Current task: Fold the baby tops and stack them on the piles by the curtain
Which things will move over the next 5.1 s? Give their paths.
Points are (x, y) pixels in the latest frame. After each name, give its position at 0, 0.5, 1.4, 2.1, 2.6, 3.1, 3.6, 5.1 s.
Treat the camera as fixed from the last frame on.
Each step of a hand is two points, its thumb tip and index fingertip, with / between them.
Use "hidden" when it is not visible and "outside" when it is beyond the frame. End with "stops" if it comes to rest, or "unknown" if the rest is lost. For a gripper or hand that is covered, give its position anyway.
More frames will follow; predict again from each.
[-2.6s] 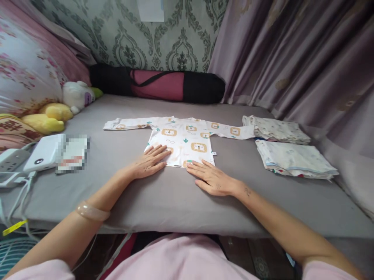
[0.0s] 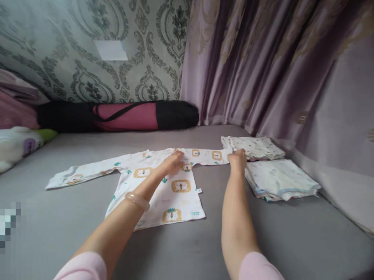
left hand: (183, 162)/(186, 155) (189, 165)/(187, 153) (190, 166)/(188, 149) (137, 145)/(149, 152) (148, 157)/(145, 157) (142, 159)/(141, 159) (139, 163)/(142, 151) (156, 160)/(151, 154)
right hand: (232, 158)/(237, 152) (228, 135)/(228, 135) (188, 128)/(189, 128) (168, 142)/(162, 143) (191, 140)/(185, 141) (175, 160)/(175, 151) (174, 158)/(179, 150) (160, 160)/(167, 151)

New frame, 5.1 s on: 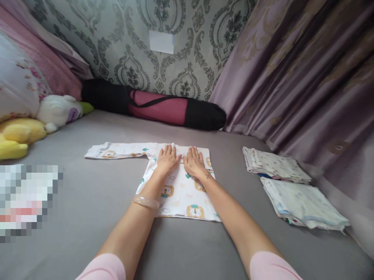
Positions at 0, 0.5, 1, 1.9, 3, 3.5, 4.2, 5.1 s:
white baby top with lion print: (182, 178) (182, 178) (182, 178) (181, 178) (173, 178) (170, 176) (173, 176) (175, 175)
left hand: (180, 155)/(175, 148) (178, 154)/(172, 147) (176, 158)/(171, 149) (101, 151)/(85, 152) (110, 109)/(111, 112) (124, 104)/(125, 108) (156, 115)/(155, 121) (146, 110)/(150, 115)
right hand: (185, 156)/(190, 149) (196, 156)/(201, 149) (197, 156)/(201, 149) (193, 153)/(194, 147) (147, 157)/(144, 157) (152, 152)/(152, 146) (161, 153)/(161, 143) (171, 132)/(166, 138)

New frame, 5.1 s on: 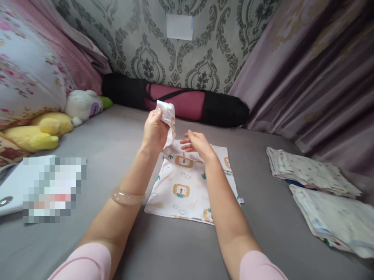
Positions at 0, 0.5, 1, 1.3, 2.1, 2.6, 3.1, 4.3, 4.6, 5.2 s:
left hand: (164, 105)/(167, 110) (167, 142)/(170, 141) (170, 157)/(170, 157) (171, 148)/(169, 151) (176, 149)/(182, 147) (184, 151)/(183, 143) unknown
right hand: (188, 129)/(182, 135) (216, 133)/(204, 144) (214, 155)/(216, 150) (223, 153)/(223, 149) (188, 155)/(186, 147) (187, 155)/(187, 148) (213, 160)/(214, 152) (240, 236)/(229, 212) (250, 245)/(238, 230) (249, 235)/(237, 232)

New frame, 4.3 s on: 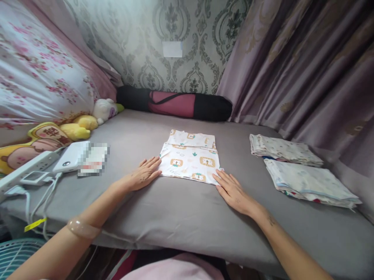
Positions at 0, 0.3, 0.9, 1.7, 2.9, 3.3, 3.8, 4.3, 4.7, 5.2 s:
left hand: (160, 172)/(162, 161) (155, 176)/(161, 175) (156, 170)/(159, 171) (153, 174)/(160, 172) (163, 141)/(164, 140) (167, 138)/(166, 136) (167, 140)/(164, 138) (188, 155)/(189, 146) (188, 155)/(186, 145) (179, 152)/(179, 144)
right hand: (217, 187)/(212, 176) (223, 190)/(217, 185) (222, 184)/(215, 185) (229, 183)/(219, 180) (221, 148)/(219, 147) (220, 146)/(220, 146) (218, 148)/(218, 151) (190, 152)/(188, 145) (191, 154)/(191, 147) (210, 154)/(212, 148)

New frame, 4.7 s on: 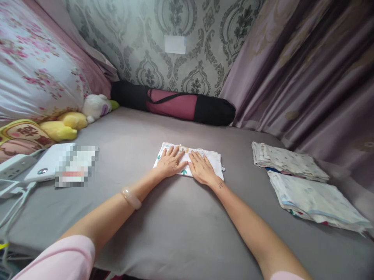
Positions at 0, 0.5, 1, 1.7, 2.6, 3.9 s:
left hand: (187, 163)/(185, 151) (177, 160)/(177, 149) (166, 161)/(166, 152) (165, 164)/(165, 154) (166, 163)/(165, 154) (147, 154)/(152, 149)
right hand: (190, 163)/(189, 154) (211, 164)/(212, 156) (207, 159)/(212, 151) (206, 156)/(209, 150) (192, 161)/(195, 152) (163, 151)/(168, 144)

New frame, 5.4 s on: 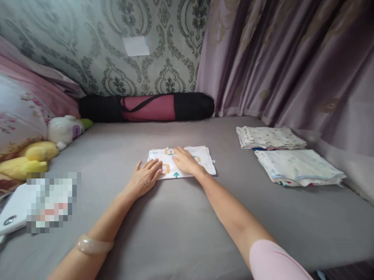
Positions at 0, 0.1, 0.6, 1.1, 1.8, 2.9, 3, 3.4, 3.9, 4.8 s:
white baby top with lion print: (180, 162) (180, 162) (180, 162) (180, 162) (183, 150) (180, 173) stops
left hand: (160, 170)/(163, 164) (160, 165)/(162, 163) (157, 150)/(162, 149) (158, 153)/(158, 152) (148, 151)/(149, 150) (149, 186)/(154, 180) (150, 186)/(154, 180) (152, 188)/(155, 183) stops
right hand: (174, 157)/(174, 149) (185, 150)/(183, 144) (204, 149)/(200, 146) (204, 149)/(201, 147) (214, 152)/(211, 149) (158, 173)/(164, 159) (157, 175)/(163, 162) (166, 169)/(168, 160) (174, 170)/(176, 159) (176, 166)/(178, 155)

